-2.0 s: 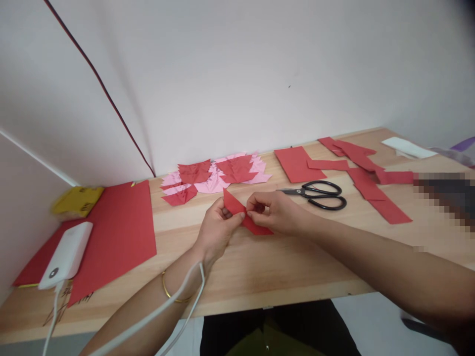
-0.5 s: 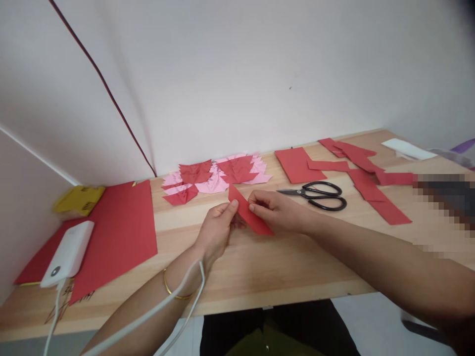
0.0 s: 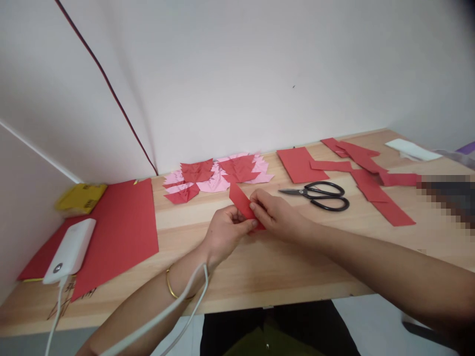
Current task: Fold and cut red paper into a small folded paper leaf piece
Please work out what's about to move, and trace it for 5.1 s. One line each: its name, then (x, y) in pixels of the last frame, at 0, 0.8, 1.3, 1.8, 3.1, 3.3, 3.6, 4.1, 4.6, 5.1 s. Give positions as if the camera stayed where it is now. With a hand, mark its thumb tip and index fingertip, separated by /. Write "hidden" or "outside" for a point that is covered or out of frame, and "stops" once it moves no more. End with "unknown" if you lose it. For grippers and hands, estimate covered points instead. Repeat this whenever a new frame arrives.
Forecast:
small folded red paper piece: (246, 208) (255, 225) (250, 221) (250, 224) (252, 226) (244, 224) (245, 224) (263, 227) (251, 227) (248, 223)
left hand: (261, 221)/(256, 220) (245, 227)/(255, 232) (247, 240)/(257, 238) (239, 237)/(251, 231) (231, 235)/(243, 230) (230, 235)/(242, 228) (226, 232)/(235, 226) (248, 237)/(252, 231) (245, 233)/(244, 220) (245, 221)/(247, 223)
right hand: (253, 206)/(255, 211) (252, 219)/(256, 220) (253, 227)/(255, 226) (261, 232)/(251, 223) (273, 230)/(260, 224) (260, 228)/(252, 224) (265, 231)/(256, 228) (262, 211)/(258, 217) (261, 218)/(257, 220) (253, 221)/(253, 225)

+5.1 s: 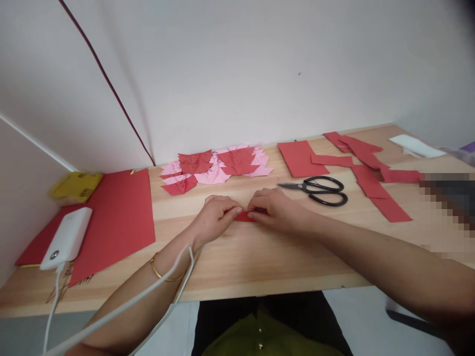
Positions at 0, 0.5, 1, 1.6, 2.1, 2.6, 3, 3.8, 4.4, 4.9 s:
small folded red paper piece: (244, 216) (243, 201) (244, 204) (249, 198) (252, 199) (245, 202) (249, 210) (248, 201) (251, 203) (248, 207)
left hand: (242, 213)/(243, 215) (242, 201)/(242, 203) (244, 204)/(239, 209) (241, 205)/(241, 209) (241, 200)/(240, 207) (246, 208)/(241, 211) (251, 215)/(242, 218) (247, 208)/(244, 212) (243, 201)/(243, 205) (248, 213)/(242, 214)
right hand: (250, 214)/(250, 217) (250, 197)/(249, 195) (248, 203)/(255, 212) (248, 207)/(246, 204) (255, 201)/(251, 200) (252, 197)/(248, 196) (251, 196)/(253, 206) (249, 206)/(247, 205) (252, 202)/(246, 202) (250, 199)/(248, 194)

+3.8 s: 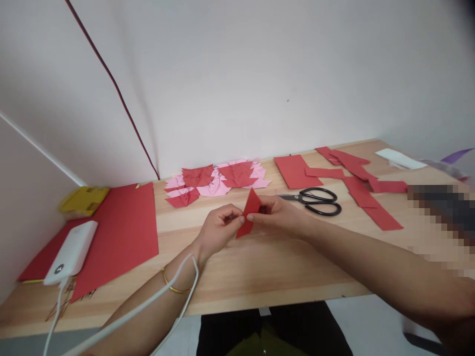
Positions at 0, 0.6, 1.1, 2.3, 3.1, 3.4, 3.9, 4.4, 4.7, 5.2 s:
small folded red paper piece: (249, 212) (251, 213) (248, 218) (245, 213) (245, 212) (244, 212) (241, 203) stops
left hand: (248, 218)/(245, 222) (244, 211)/(244, 215) (248, 223)/(243, 225) (240, 214)/(241, 212) (241, 214)/(242, 213) (244, 214)/(243, 214) (243, 211)/(243, 210) (246, 211)/(245, 210) (246, 211)/(244, 214) (246, 211)/(244, 215)
right hand: (249, 216)/(247, 216) (252, 213)/(247, 212) (250, 210)/(248, 205) (255, 198)/(255, 208) (255, 212)/(249, 206) (252, 223)/(245, 223) (248, 208)/(249, 205) stops

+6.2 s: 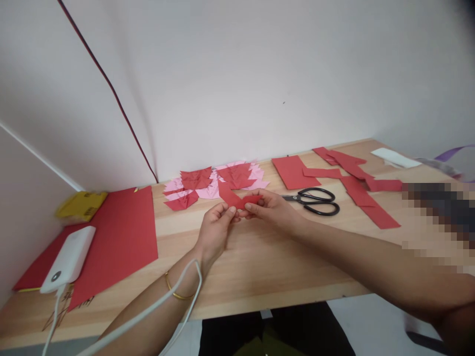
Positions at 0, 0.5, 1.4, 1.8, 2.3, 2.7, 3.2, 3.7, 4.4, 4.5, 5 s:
small folded red paper piece: (240, 201) (239, 204) (247, 203) (250, 210) (248, 220) (244, 223) (245, 220) (250, 230) (251, 227) (251, 226) (240, 203)
left hand: (237, 208)/(238, 211) (242, 212)/(242, 209) (246, 214)/(242, 218) (244, 212)/(243, 216) (243, 217)/(241, 219) (238, 214)/(236, 217) (239, 211)/(237, 217) (248, 218)/(245, 224) (247, 215)/(245, 222) (247, 214)/(244, 220) (233, 204)/(229, 206)
right hand: (246, 205)/(245, 201) (244, 210)/(242, 206) (246, 213)/(247, 218) (245, 217)/(242, 216) (246, 215)/(244, 213) (247, 221)/(241, 218) (252, 209)/(244, 206) (249, 219)/(252, 224) (248, 214)/(258, 219) (248, 211)/(256, 216) (245, 217)/(239, 210)

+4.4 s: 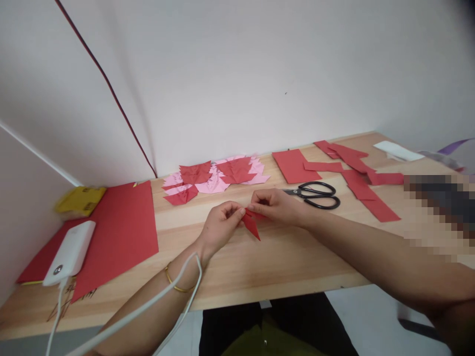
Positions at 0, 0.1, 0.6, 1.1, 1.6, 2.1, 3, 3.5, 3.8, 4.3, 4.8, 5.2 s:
small folded red paper piece: (251, 221) (251, 219) (240, 197) (243, 197) (243, 200) (244, 201) (247, 209) (252, 212) stops
left hand: (247, 209)/(245, 215) (247, 208)/(244, 214) (233, 198)/(229, 200) (244, 206)/(242, 207) (248, 210)/(244, 217) (248, 213)/(245, 220) (249, 225)/(253, 224) (256, 235)/(256, 234) (255, 233)/(256, 232) stops
right hand: (249, 208)/(258, 213) (248, 205)/(256, 210) (245, 211)/(239, 204) (248, 204)/(249, 203) (246, 207)/(247, 211) (247, 209)/(247, 215) (251, 213)/(256, 216) (259, 206)/(259, 204) (260, 218)/(263, 218) (259, 216)/(260, 214) stops

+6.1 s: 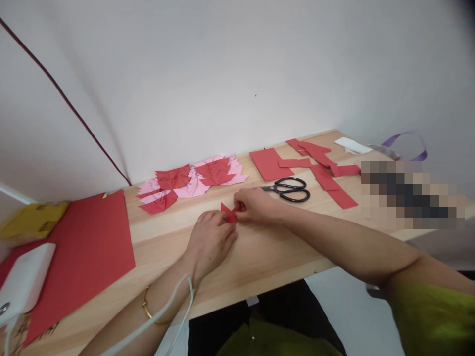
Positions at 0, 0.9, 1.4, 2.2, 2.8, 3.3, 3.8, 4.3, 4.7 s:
left hand: (235, 232)/(237, 231) (236, 238)/(232, 238) (236, 237)/(230, 241) (236, 237)/(231, 237) (236, 235)/(231, 233) (235, 234)/(234, 229) (235, 238)/(233, 227) (236, 240)/(233, 223) (235, 242)/(232, 223)

